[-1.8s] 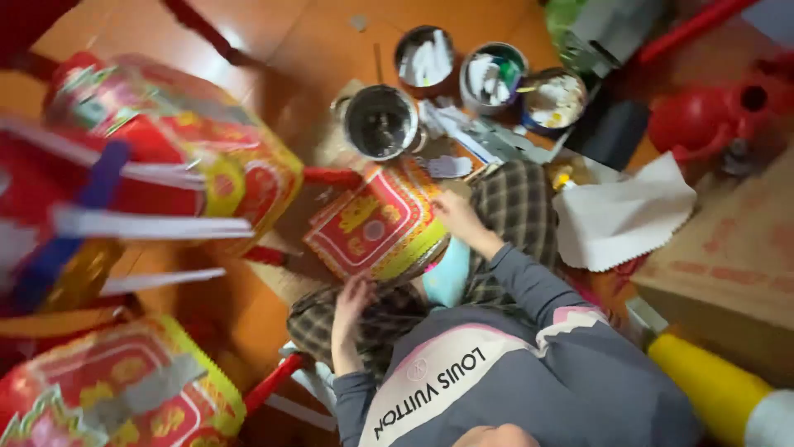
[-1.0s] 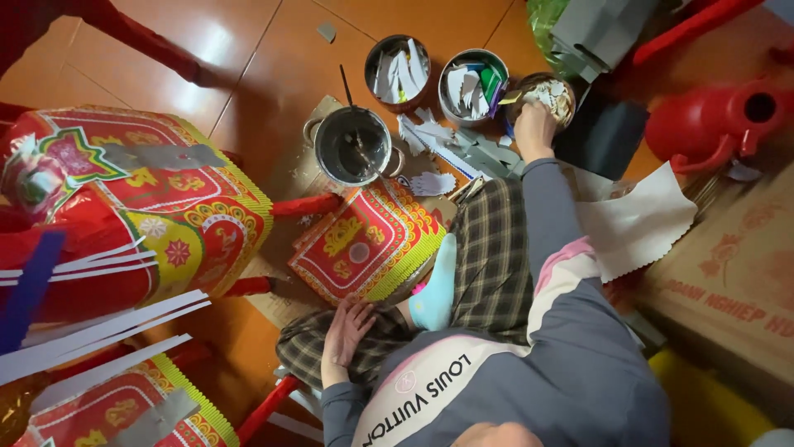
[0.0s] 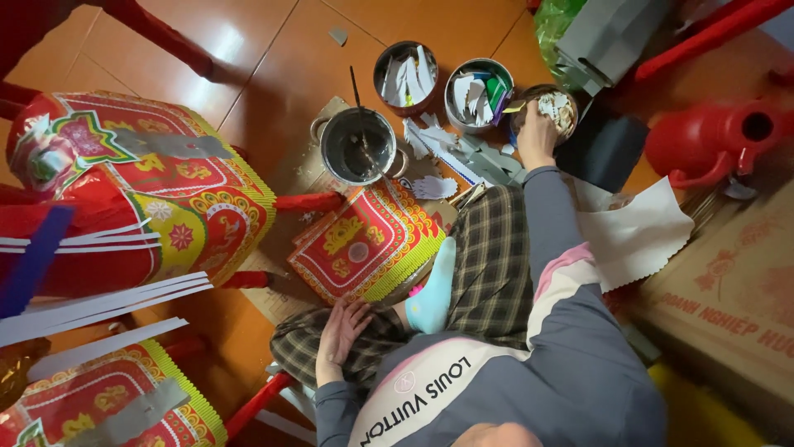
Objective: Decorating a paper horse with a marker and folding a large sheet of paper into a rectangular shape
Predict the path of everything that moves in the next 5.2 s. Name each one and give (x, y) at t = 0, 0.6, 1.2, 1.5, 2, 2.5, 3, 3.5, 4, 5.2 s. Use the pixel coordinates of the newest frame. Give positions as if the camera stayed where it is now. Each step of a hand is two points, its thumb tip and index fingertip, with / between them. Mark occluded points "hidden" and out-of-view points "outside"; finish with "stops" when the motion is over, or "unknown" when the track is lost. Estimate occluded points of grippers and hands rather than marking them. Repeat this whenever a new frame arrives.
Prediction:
small round paper cutout: hidden hidden hidden (409, 220) (336, 192) (335, 160) (315, 189) (278, 299) (291, 298) hidden
small round paper cutout: hidden hidden hidden (392, 249) (329, 302) (312, 301) (303, 299) (287, 289) (292, 290) hidden
left hand: (340, 307)/(349, 295) (338, 309)/(346, 294) (348, 304)/(349, 293) (393, 257)/(386, 241) (330, 303)/(324, 293) (312, 304)/(311, 297) (302, 305)/(300, 297) (293, 296)/(283, 284) (293, 298)/(286, 285) outside
right hand: (527, 125)/(531, 107) (526, 130)/(542, 114) (520, 128)/(535, 116) (402, 240)/(406, 215) (339, 190)/(332, 185) (334, 159)/(332, 157) (316, 188)/(315, 180) (292, 304)/(274, 307) (301, 295)/(289, 302) outside

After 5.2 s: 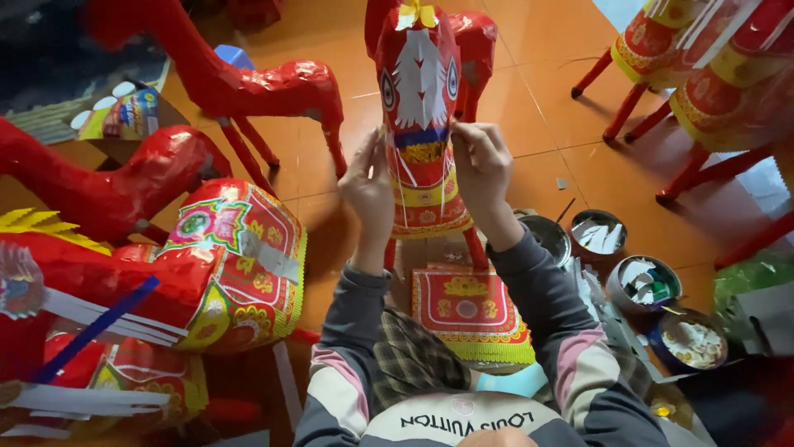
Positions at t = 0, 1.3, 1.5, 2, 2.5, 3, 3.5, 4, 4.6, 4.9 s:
left hand: (381, 149)/(375, 132) (382, 162)/(383, 138) (368, 172)/(363, 152) (421, 207)/(385, 175) (418, 314)/(420, 307) (414, 302)/(417, 297) (415, 302)/(419, 296) (414, 308)/(417, 301) (485, 368)/(470, 366) (480, 381)/(459, 378)
right hand: (454, 130)/(450, 123) (463, 133)/(462, 117) (489, 164)/(483, 150) (497, 332)/(493, 325) (585, 323)/(585, 321) (529, 339)/(532, 347) (525, 330)/(528, 335) (517, 341)/(521, 347) (484, 378)/(487, 385) (477, 384)/(485, 392)

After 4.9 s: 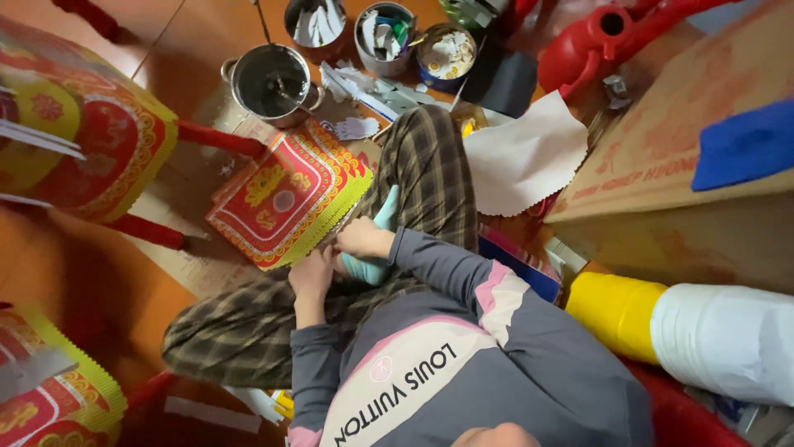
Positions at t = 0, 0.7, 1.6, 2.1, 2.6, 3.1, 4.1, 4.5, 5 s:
left hand: (331, 245)/(320, 258) (338, 249)/(321, 233) (264, 256)/(262, 243) (265, 255)/(266, 243) (257, 354)/(272, 337) (280, 389)/(283, 387) (189, 126)/(249, 207) (291, 55)/(327, 145) (321, 11)/(355, 111)
right hand: (332, 249)/(347, 246) (346, 261)/(355, 268) (329, 214)/(331, 212) (314, 256)/(329, 240) (320, 250)/(322, 244) (309, 259)/(316, 246) (430, 148)/(427, 149) (425, 152)/(423, 154) (394, 148)/(393, 148)

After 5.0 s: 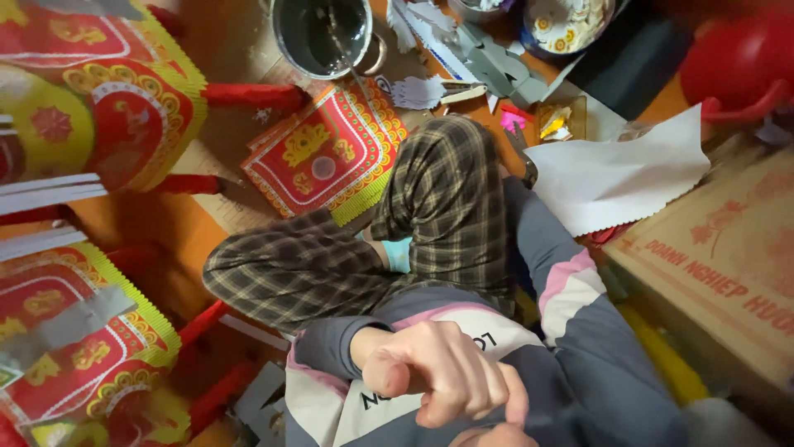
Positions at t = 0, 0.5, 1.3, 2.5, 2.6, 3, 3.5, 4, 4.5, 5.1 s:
left hand: (393, 379)/(415, 413) outside outside outside outside outside outside outside outside outside
right hand: (459, 139)/(459, 136) (472, 69)/(469, 70) unknown

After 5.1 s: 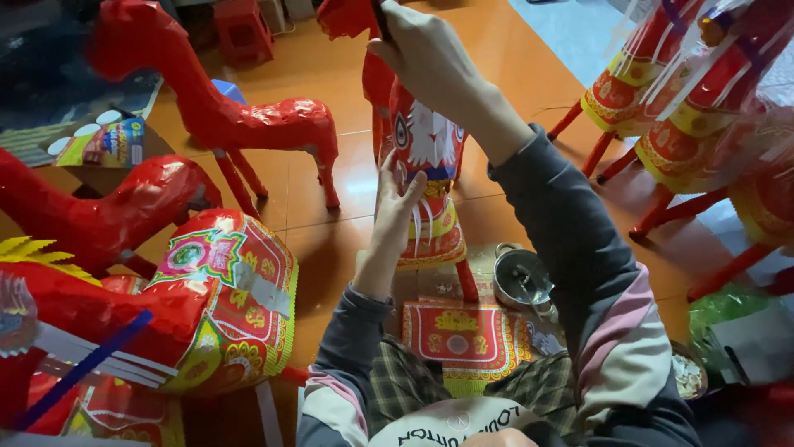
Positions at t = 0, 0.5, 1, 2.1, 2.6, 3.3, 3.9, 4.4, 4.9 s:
black marker: (381, 20) (366, 28) (381, 29) (381, 33) (387, 46) hidden hidden hidden (542, 336)
left hand: (421, 174)/(402, 147) (417, 174)/(397, 148) (418, 174)/(400, 151) (415, 176)/(398, 150) (414, 178)/(399, 151) (419, 187)/(396, 150) (431, 329)/(411, 314) (461, 374)/(461, 362) (459, 378)/(454, 376)
right hand: (375, 37)/(387, 32) (366, 48)/(371, 37) (370, 44)/(383, 41) (371, 40)/(371, 32) (382, 76)/(393, 72) unknown

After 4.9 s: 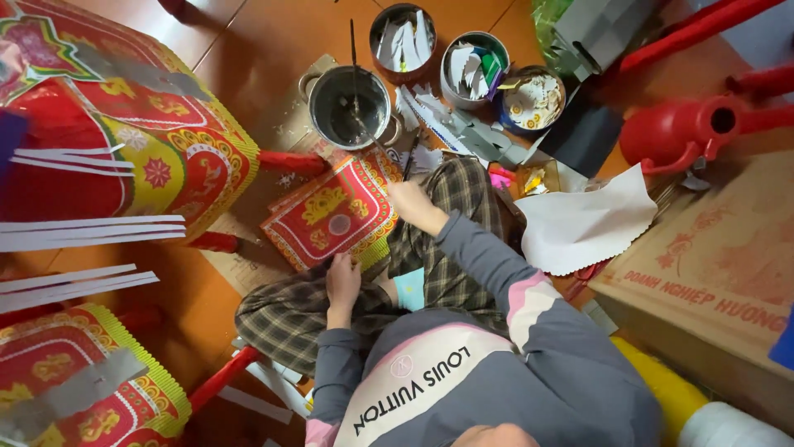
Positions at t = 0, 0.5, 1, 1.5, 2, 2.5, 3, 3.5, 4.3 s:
decorated red paper horse with white face: (118, 137) (118, 137) (118, 137) (29, 170) (82, 130) outside outside outside outside
left hand: (361, 266)/(356, 265) (366, 263)/(362, 265) (357, 259)/(354, 254) (224, 255)/(194, 260) (198, 242)/(167, 242) (342, 243)/(298, 222) (333, 241)/(294, 223) (312, 245)/(291, 228) (246, 270)/(229, 264)
right hand: (385, 207)/(389, 202) (445, 418)/outside (413, 406)/(354, 411) (264, 189)/(254, 166) (251, 182)/(241, 164) (233, 44)/(238, 30) (251, 11)/outside (258, 56)/(269, 59) outside

